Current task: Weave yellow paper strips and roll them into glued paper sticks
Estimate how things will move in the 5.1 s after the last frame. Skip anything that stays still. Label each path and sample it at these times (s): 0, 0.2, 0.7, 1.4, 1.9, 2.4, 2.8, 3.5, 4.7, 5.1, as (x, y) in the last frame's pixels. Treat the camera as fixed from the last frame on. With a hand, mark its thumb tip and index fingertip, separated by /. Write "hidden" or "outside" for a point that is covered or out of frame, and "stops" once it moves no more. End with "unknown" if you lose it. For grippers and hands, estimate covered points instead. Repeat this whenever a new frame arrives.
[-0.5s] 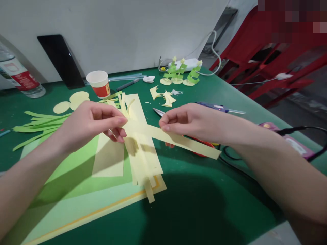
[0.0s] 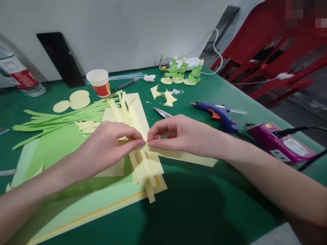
wide pale yellow paper strip: (158, 150) (154, 149) (156, 140) (152, 145) (158, 155) (152, 148) (162, 163) (148, 159) (127, 130) (148, 141)
left hand: (146, 143)/(144, 150) (144, 139)/(145, 147) (127, 128)/(123, 131) (147, 143)/(148, 149) (146, 148)/(149, 157) (122, 138)/(123, 139) (155, 158)/(143, 171) (143, 151)/(131, 166) (123, 128)/(118, 137) (147, 148)/(139, 156)
right hand: (150, 146)/(149, 150) (150, 145)/(150, 148) (174, 144)/(179, 151) (154, 138)/(151, 144) (159, 149)/(161, 158) (166, 148)/(171, 155) (154, 153)/(154, 159) (157, 155)/(161, 164) (187, 131)/(195, 137) (154, 139)/(152, 148)

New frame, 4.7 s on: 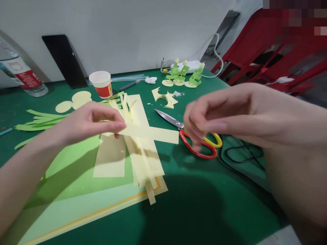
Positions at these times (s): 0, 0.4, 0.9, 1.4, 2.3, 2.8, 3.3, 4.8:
wide pale yellow paper strip: (129, 131) (150, 142) (147, 148) (146, 140) (148, 143) (163, 115) hidden (146, 94)
left hand: (125, 129)/(120, 138) (149, 149)/(141, 157) (149, 154)/(136, 161) (141, 148)/(123, 156) (145, 146)/(147, 146) (125, 124)/(124, 128) (122, 122)/(121, 122) (102, 95)/(118, 102)
right hand: (188, 133)/(196, 139) (155, 141)/(153, 149) (152, 146)/(148, 151) (167, 136)/(169, 143) (153, 142)/(153, 150) (185, 111)/(184, 120) unknown

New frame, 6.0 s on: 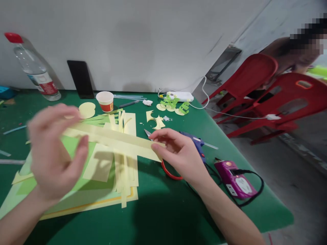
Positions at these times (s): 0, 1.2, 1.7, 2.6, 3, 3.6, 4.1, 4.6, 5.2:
wide pale yellow paper strip: (117, 140) (134, 165) (154, 137) (151, 149) (124, 170) (146, 152) (136, 161) (144, 152) (137, 162)
left hand: (94, 136)/(85, 111) (133, 169)/(134, 173) (125, 153)/(126, 164) (137, 169)/(139, 170) (134, 163)/(131, 182) (130, 159)/(132, 167) (128, 166)/(130, 172) unknown
right hand: (151, 147)/(150, 141) (134, 165)/(130, 167) (188, 110)/(184, 116) (152, 142)/(155, 142) (157, 137)/(154, 135) (157, 144)/(159, 149) (137, 161)/(136, 160) (150, 153)/(148, 160) (138, 164)/(134, 166)

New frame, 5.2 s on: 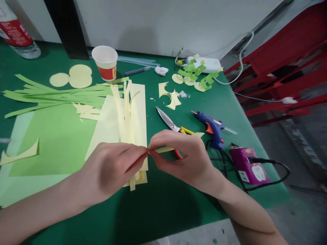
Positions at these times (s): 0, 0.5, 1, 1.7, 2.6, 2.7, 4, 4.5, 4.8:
wide pale yellow paper strip: (152, 151) (137, 132) (128, 131) (148, 152) (127, 131) (124, 128) (136, 128) (114, 120) (97, 70)
right hand: (154, 154)/(150, 156) (177, 140)/(178, 144) (169, 130)/(162, 125) (153, 153)/(149, 156) (197, 102)/(191, 98) (186, 111)/(182, 95) (171, 129)/(165, 122) (182, 146)/(180, 125) (187, 144)/(179, 132)

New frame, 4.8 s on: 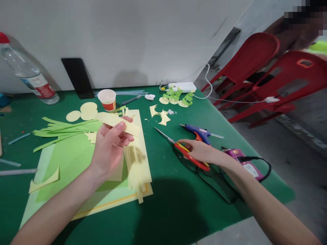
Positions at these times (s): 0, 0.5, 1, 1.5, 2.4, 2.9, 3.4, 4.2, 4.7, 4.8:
wide pale yellow paper strip: (113, 120) (101, 117) (105, 115) (108, 115) (120, 123) (122, 125) (120, 126) (124, 124) (122, 118) (122, 118)
scissors with red and yellow handles: (175, 144) (182, 121) (156, 144) (159, 142) (156, 146) (156, 148) stops
left hand: (126, 123)/(124, 136) (111, 112)/(115, 113) (114, 111)/(117, 111) (117, 114)/(121, 113) (138, 129)/(139, 127) (140, 137)/(142, 135) (136, 138)/(137, 138) (133, 125)/(136, 131) (141, 136)/(143, 138) (140, 137)/(142, 139)
right hand: (183, 154)/(175, 145) (189, 145)/(167, 128) (173, 154)/(152, 164) (173, 151)/(154, 160) (167, 158)/(151, 158) (167, 157)/(150, 161) (164, 159)/(158, 166) (166, 165)/(145, 157) (162, 161)/(146, 160) (162, 161)/(148, 161)

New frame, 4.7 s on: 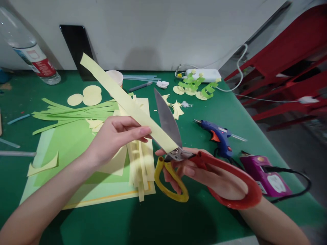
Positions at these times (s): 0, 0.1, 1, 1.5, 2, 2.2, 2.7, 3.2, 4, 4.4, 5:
wide pale yellow paper strip: (128, 103) (128, 104) (134, 83) (129, 126) (115, 101) (131, 115) (130, 131) (141, 141) (165, 133) (185, 143) (157, 135)
scissors with red and yellow handles: (177, 154) (175, 154) (179, 149) (173, 158) (174, 136) (174, 132) (181, 135) stops
left hand: (151, 131)/(153, 133) (149, 131)/(151, 134) (143, 127)/(134, 129) (125, 126)/(130, 125) (123, 107)/(122, 110) (138, 113)/(145, 119) (140, 113)/(150, 125) (152, 128)/(151, 138) (168, 158)/(167, 162) (173, 231)/(158, 207) (160, 150)/(150, 170)
right hand: (177, 167)/(154, 161) (178, 167)/(156, 163) (179, 163)/(164, 161) (180, 175)/(185, 186) unknown

